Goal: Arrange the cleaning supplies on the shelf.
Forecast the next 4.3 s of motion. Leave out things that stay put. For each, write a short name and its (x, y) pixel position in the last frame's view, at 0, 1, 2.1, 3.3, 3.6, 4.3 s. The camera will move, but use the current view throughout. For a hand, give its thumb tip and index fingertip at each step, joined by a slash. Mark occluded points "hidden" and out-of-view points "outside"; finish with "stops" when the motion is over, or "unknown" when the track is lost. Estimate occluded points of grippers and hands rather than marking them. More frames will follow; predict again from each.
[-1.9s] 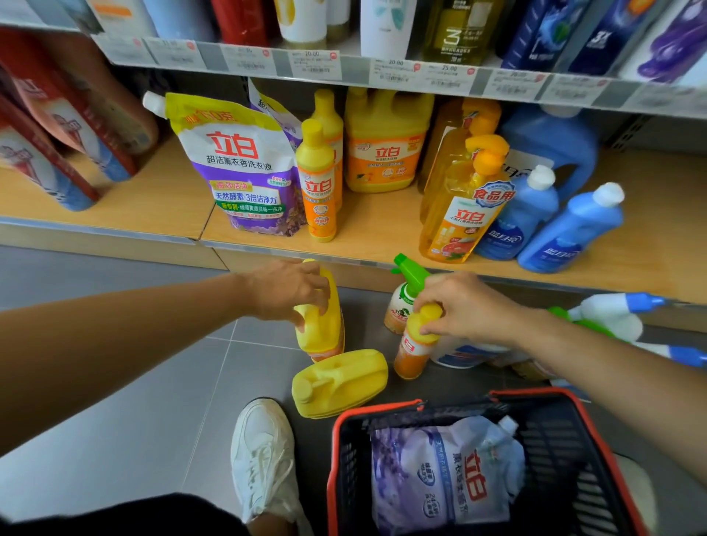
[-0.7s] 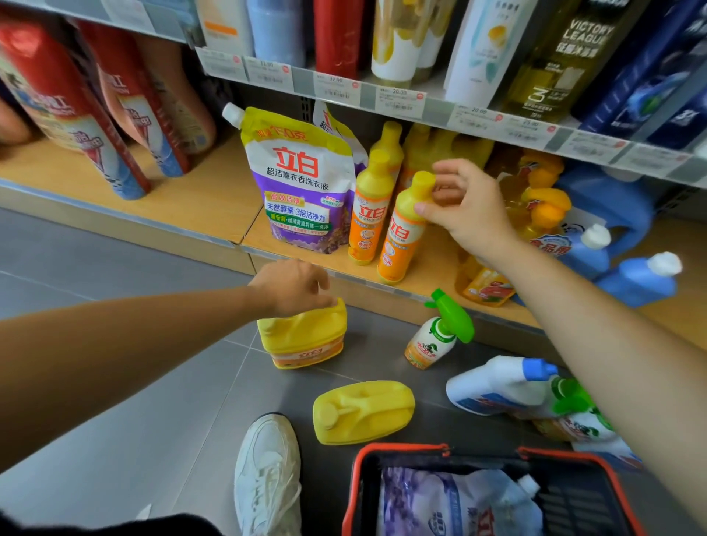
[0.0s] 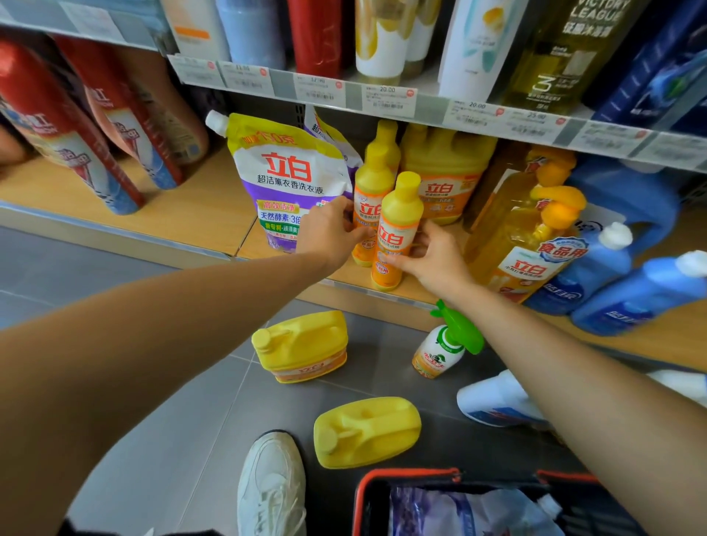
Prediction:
slim yellow dish soap bottle: (395, 232) (353, 224) stops
yellow detergent jug: (302, 346) (335, 333) (426, 233) (462, 207) (471, 165) (471, 165)
yellow detergent jug: (367, 431) (367, 431) (367, 431) (402, 271) (430, 233) (437, 245)
left hand: (373, 224)/(356, 210) (348, 316)/(347, 302) (398, 375)/(399, 349) (451, 218)/(443, 214) (480, 182)/(470, 176) (430, 266)/(470, 186)
right hand: (381, 260)/(400, 229) (362, 336)/(364, 287) (480, 189)/(477, 182) (477, 225)/(473, 168) (456, 246)/(478, 170) (523, 239)/(560, 184)

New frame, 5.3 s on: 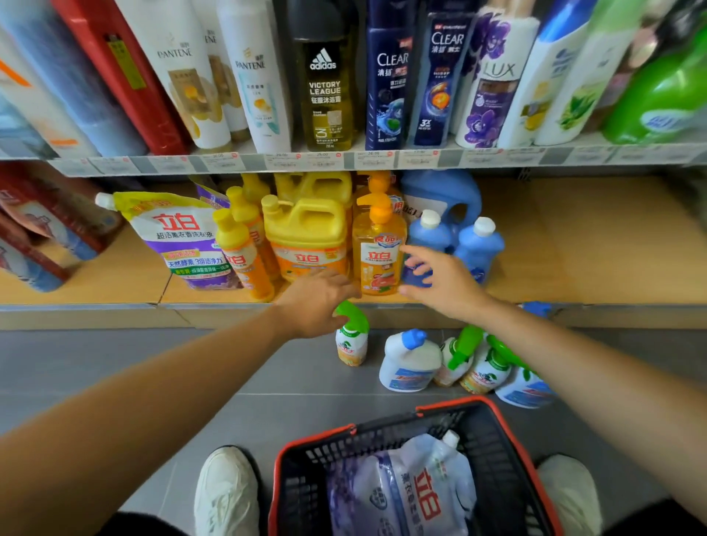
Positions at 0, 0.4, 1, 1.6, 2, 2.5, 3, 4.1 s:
white spray bottle with green trigger: (351, 338) (351, 343) (346, 352) stops
white spray bottle with green trigger: (455, 358) (455, 358) (455, 358) (457, 356) (535, 272) (573, 248) (537, 255) (602, 250)
white spray bottle with green trigger: (489, 369) (489, 369) (489, 369) (489, 369) (489, 369) (493, 376) (465, 363) (629, 265)
white cleaner bottle with blue cap: (409, 362) (408, 364) (418, 358) (400, 339) (406, 339) stops
left hand: (349, 316)/(358, 292) (358, 329)/(355, 304) (430, 349)/(438, 311) (394, 330)/(398, 308) (414, 324)/(415, 292) (513, 375)/(526, 341) (481, 358)/(474, 347) (611, 206)/(605, 201)
right hand: (398, 290)/(403, 246) (411, 352)/(400, 330) (469, 345)/(456, 314) (466, 338)/(464, 321) (581, 222)/(577, 203) (590, 211)/(598, 198) (552, 240)/(562, 215) (625, 282)/(647, 246)

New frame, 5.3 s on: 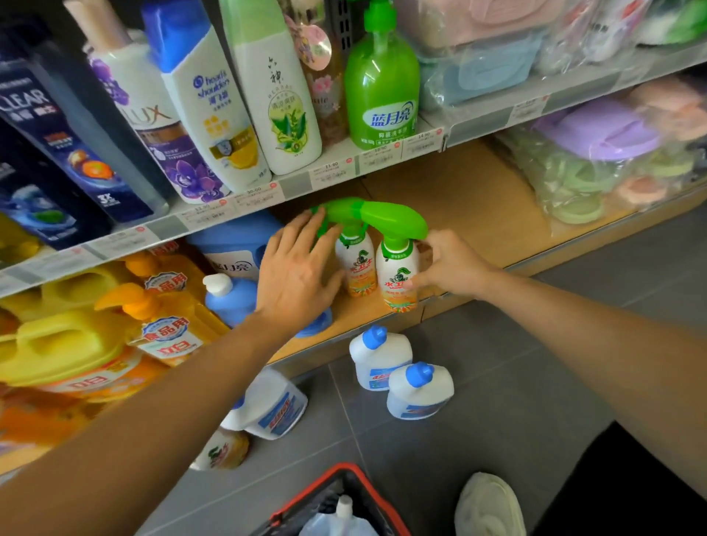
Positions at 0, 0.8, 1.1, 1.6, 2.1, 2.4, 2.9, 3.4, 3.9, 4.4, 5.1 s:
white spray bottle with green trigger: (356, 255) (308, 230) stops
white spray bottle with green trigger: (398, 265) (348, 268) (331, 252) (326, 255) stops
white cleaner bottle with blue cap: (268, 406) (268, 406) (268, 406) (268, 406) (263, 411) (264, 412) (266, 415) (270, 418) (271, 374) (256, 381) (363, 270)
white cleaner bottle with blue cap: (381, 358) (381, 358) (381, 358) (381, 358) (372, 368) (370, 344) (389, 262) (380, 247) (380, 227) (353, 219) (353, 219)
left hand: (334, 270)/(331, 224) (302, 302)/(292, 262) (302, 302)/(291, 262) (277, 310)/(266, 258) (241, 416)/(233, 387) (242, 414)/(231, 393) (244, 414)/(233, 389) (261, 399)/(257, 369) (253, 357)/(248, 314) (238, 357)/(234, 310) (193, 449)/(182, 417)
right hand: (402, 290)/(399, 252) (352, 289)/(351, 251) (335, 273)/(337, 232) (354, 300)/(361, 289) (361, 347)/(372, 332) (366, 300)/(380, 292) (367, 209)/(378, 202) (382, 269)/(404, 212) (383, 243)/(404, 233) (295, 383)/(271, 312) (378, 275)/(379, 228)

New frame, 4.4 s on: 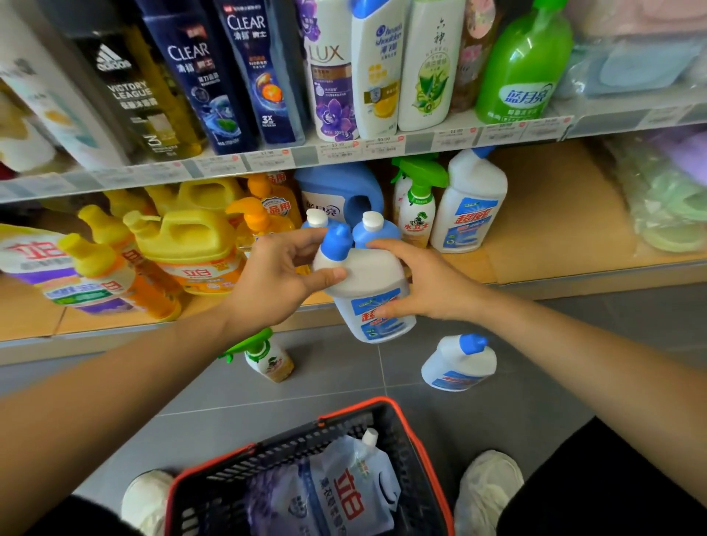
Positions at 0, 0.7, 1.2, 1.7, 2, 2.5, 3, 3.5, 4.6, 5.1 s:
white spray bottle with green trigger: (265, 356) (269, 359) (315, 323) (430, 268) (427, 244) stops
white cleaner bottle with blue cap: (369, 290) (457, 232) (468, 228) (488, 225) (491, 226) (488, 216) (475, 204) (468, 176) stops
white cleaner bottle with blue cap: (458, 364) (458, 364) (458, 364) (458, 364) (458, 364) (458, 364) (458, 364) (459, 364) (498, 228) (481, 233)
small blue bottle with white cap: (315, 222) (315, 222) (315, 222) (315, 222) (315, 222) (315, 222) (315, 222) (315, 222) (334, 275) (332, 271)
small blue bottle with white cap: (376, 232) (376, 232) (376, 232) (376, 232) (376, 232) (376, 232) (376, 232) (376, 232) (376, 232) (381, 255)
left hand: (344, 274)/(347, 236) (262, 349)/(256, 323) (308, 307)/(305, 282) (431, 243)/(433, 213) (441, 221)/(443, 196) (389, 239)/(383, 203) (374, 248)/(384, 218) (380, 246)/(380, 216) (334, 263)/(342, 233) (382, 247)/(369, 216)
right hand: (375, 312)/(366, 249) (458, 246)/(470, 203) (463, 240)/(491, 210) (489, 238)/(509, 206) (482, 237)/(509, 214) (478, 223)/(497, 215) (466, 208)/(483, 195) (461, 353)/(468, 337) (513, 167)/(513, 166) (491, 183)/(500, 187)

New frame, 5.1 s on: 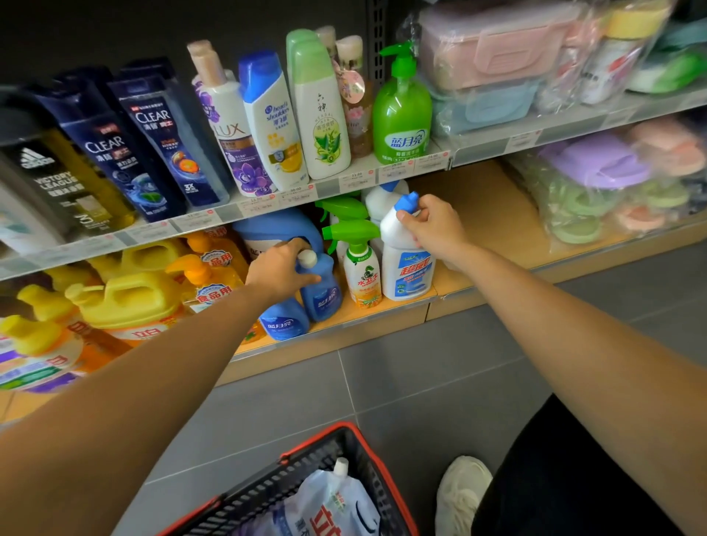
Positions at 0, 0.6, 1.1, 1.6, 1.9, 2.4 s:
white spray bottle with green trigger: (362, 271) (357, 276) (344, 273) (323, 285) stops
small blue bottle with white cap: (319, 287) (323, 294) (323, 294) (323, 294) (317, 300) (302, 307)
orange pump bottle of dish soap: (215, 296) (215, 296) (215, 296) (215, 296) (215, 296) (206, 317)
left hand: (320, 280)/(305, 254) (289, 294)/(282, 254) (263, 289)/(257, 270) (198, 279)/(197, 258) (191, 279)/(187, 247) (174, 287)/(176, 258)
right hand: (400, 211)/(410, 214) (340, 260)/(348, 245) (341, 241)/(330, 214) (317, 263)/(303, 232) (307, 269)/(294, 264) (244, 283)/(235, 259)

